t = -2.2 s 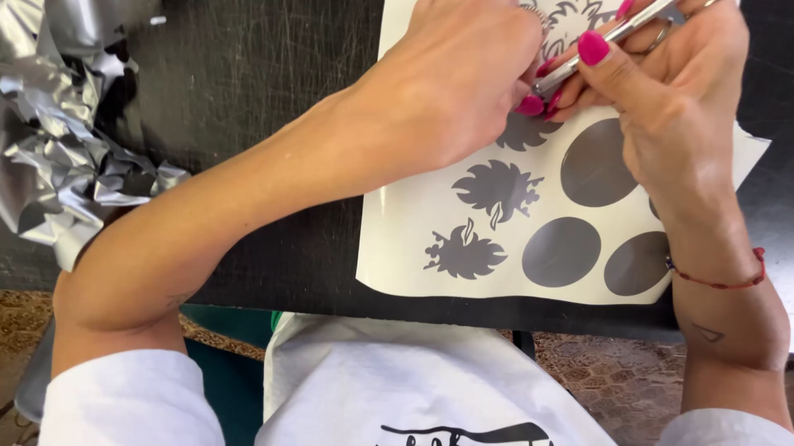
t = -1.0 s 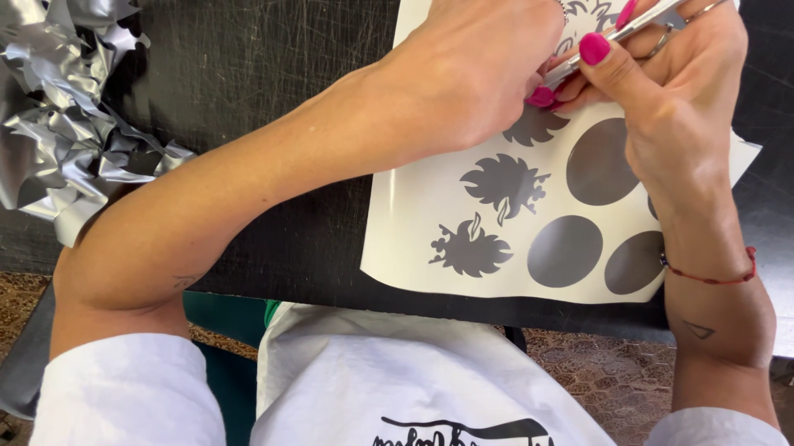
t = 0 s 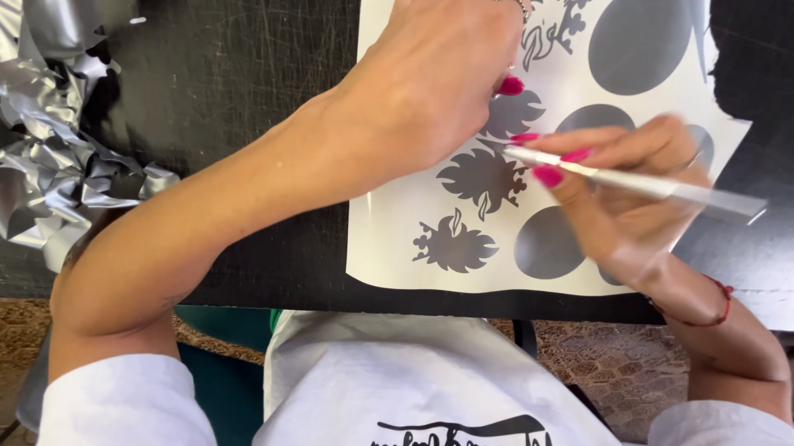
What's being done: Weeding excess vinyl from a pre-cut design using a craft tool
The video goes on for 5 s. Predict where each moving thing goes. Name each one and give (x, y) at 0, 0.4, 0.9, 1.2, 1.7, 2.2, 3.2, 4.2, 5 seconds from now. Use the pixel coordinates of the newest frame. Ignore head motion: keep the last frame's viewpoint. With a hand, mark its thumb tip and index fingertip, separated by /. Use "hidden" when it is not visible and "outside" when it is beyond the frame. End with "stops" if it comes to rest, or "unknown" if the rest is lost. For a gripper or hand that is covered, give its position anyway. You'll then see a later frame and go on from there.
silver craft knife: (620, 180) (545, 216) (533, 211) (537, 199) (546, 193) (541, 198) (666, 137) outside outside
white backing sheet with silver vinyl designs: (521, 130) (521, 132) (524, 133) (530, 134) (550, 127) (539, 123) (540, 110) (532, 102) (546, 101)
left hand: (445, 77)/(461, 88) (446, 100)/(484, 90) (454, 98)/(479, 97) (456, 79)/(504, 67) (499, 124)/(514, 116) (503, 149)/(507, 136) (465, 105)/(489, 100) (486, 97)/(490, 94) (481, 102)/(491, 101)
right hand: (542, 161)/(545, 170) (511, 198)/(544, 204) (516, 189)/(538, 211) (523, 179)/(537, 198) (532, 180)/(542, 194) (533, 184)/(539, 203) (598, 114)/(601, 121) (549, 12)/(560, 63) (551, 20)/(556, 72)

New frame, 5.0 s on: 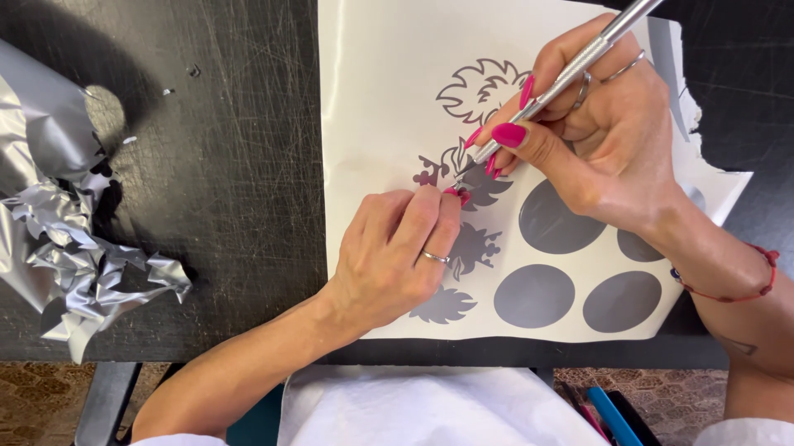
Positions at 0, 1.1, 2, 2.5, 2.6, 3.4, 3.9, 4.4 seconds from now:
silver craft knife: (564, 79) hidden (487, 298) (520, 346) (547, 357) outside (406, 85) (423, 85)
white backing sheet with silver vinyl designs: (499, 196) (492, 229) (478, 242) (487, 238) (489, 230) (386, 236) (367, 227) (359, 216)
small silver vinyl cutout piece: (481, 185) (472, 190) (473, 195) (416, 182) stops
left hand: (435, 198)/(446, 196) (433, 199)/(433, 200) (424, 198)/(421, 213) (449, 244)/(439, 213) (441, 244)/(449, 220) (363, 220)/(377, 203) (357, 234)/(363, 198) (359, 226)/(365, 189)
right hand: (496, 120)/(510, 163) (617, 95)/(628, 103) (467, 284)/(485, 300) (492, 312)/(497, 322) (528, 342)/(526, 339) outside/(529, 411) (377, 94)/(384, 105) (391, 121)/(421, 87)

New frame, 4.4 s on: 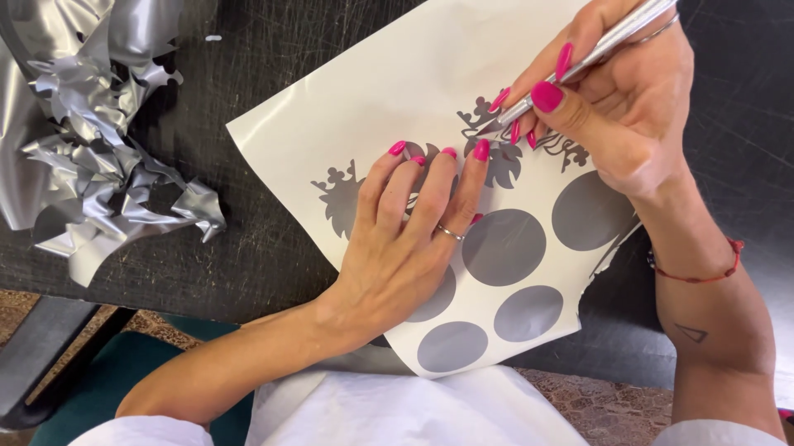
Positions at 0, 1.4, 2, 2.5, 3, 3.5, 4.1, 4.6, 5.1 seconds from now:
silver craft knife: (583, 62) (570, 65) (590, 55) (581, 57) (582, 62) (585, 63) (579, 62) (588, 61) (576, 288)
white backing sheet with silver vinyl designs: (462, 180) (476, 187) (507, 182) (486, 181) (489, 182) (486, 179) (483, 180) (487, 180) (469, 192)
left hand: (455, 190)/(480, 153) (460, 144)/(487, 145) (496, 168)/(502, 171) (482, 177)/(496, 175) (472, 154)/(484, 124) (435, 160)/(482, 149) (450, 160)/(483, 154) (453, 162)/(485, 156) (453, 160)/(475, 141)
right hand: (530, 91)/(578, 63) (522, 86)/(568, 73) (536, 82)/(575, 71) (527, 79)/(572, 83) (530, 80)/(566, 92) (537, 83)/(586, 67) (524, 84)/(565, 80) (531, 82)/(571, 71) (561, 268)/(636, 263)

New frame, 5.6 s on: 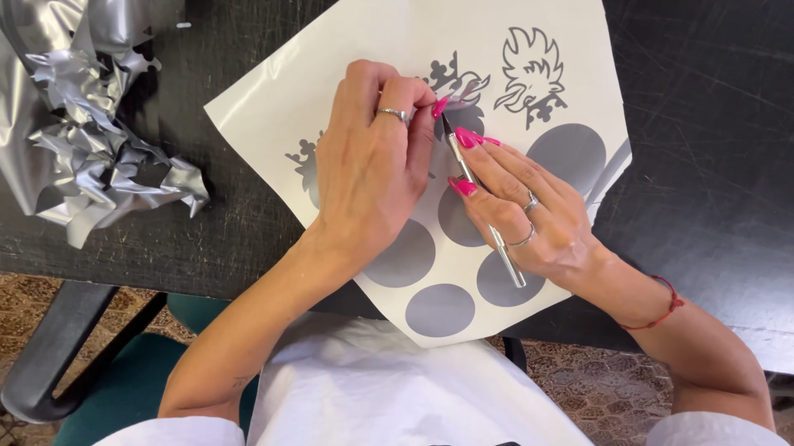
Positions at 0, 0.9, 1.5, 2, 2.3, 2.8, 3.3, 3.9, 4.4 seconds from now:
silver craft knife: (484, 201) (488, 201) (490, 199) (491, 205) (501, 208) (515, 213) (520, 216) (547, 200) (545, 230)
small silver vinyl cutout piece: (460, 116) (465, 115) (465, 115) (470, 116) (476, 123) (476, 128) (481, 128) (484, 132) (486, 139)
left hand: (422, 104)/(420, 103) (423, 101)/(425, 97) (424, 104)/(427, 100) (426, 98)/(433, 92) (436, 112)/(448, 116) (433, 114)/(446, 115) (441, 122)/(457, 119) (478, 112)/(488, 91) (461, 134)/(483, 130)
right hand: (464, 182)/(486, 199) (464, 181)/(491, 199) (467, 179)/(490, 198) (473, 186)/(496, 205) (482, 182)/(503, 200) (509, 186)/(513, 204) (514, 189)/(516, 209) (545, 163)/(538, 180) (540, 201)/(528, 208)

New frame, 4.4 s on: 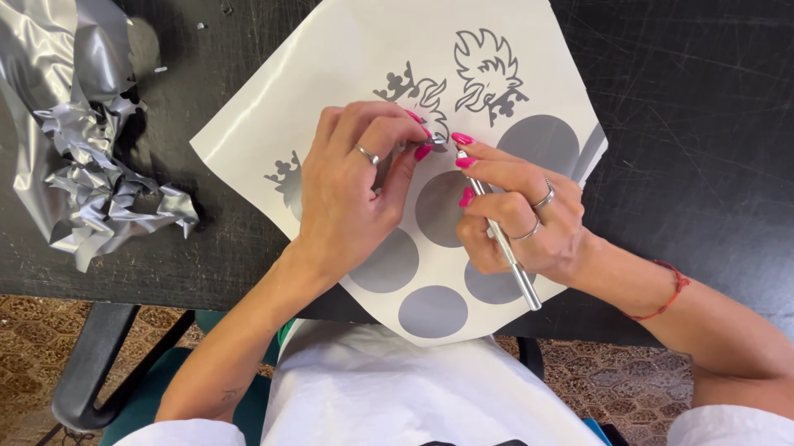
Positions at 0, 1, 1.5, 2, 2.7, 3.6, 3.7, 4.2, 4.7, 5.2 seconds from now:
silver craft knife: (496, 227) (483, 223) (474, 224) (463, 233) (620, 52) (616, 44) stops
white backing sheet with silver vinyl designs: (409, 154) (409, 160) (409, 160) (409, 160) (430, 131) stops
small silver vinyl cutout piece: (429, 144) (396, 156) (34, 192) hidden hidden hidden hidden hidden hidden hidden
left hand: (407, 141)/(421, 136) (381, 158)/(385, 149) (56, 179)/(30, 191) unknown
right hand: (490, 198)/(477, 206) (479, 195)/(461, 201) (461, 191)/(454, 191) (459, 210)/(455, 204) (586, 59)/(605, 36) (533, 70)/(533, 79) (532, 70)/(541, 78) (531, 69)/(541, 78) (531, 71)/(569, 58) (530, 72)/(571, 58)

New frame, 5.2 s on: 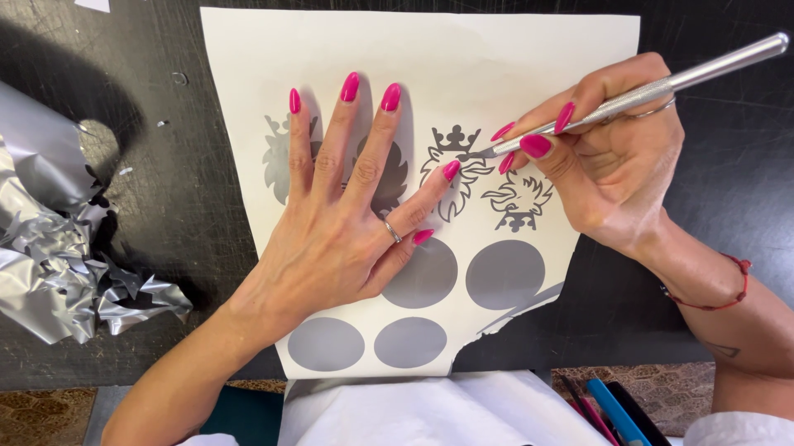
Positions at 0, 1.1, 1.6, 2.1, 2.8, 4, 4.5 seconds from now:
silver craft knife: (624, 103) (622, 106) (618, 105) (615, 96) (630, 105) (629, 117) (631, 122)
right hand: (531, 135)/(577, 116) (527, 140)/(578, 125) (523, 140)/(522, 141) (516, 129)/(553, 129) (531, 138)/(589, 118) (528, 144)/(584, 122) (526, 146)/(589, 121)

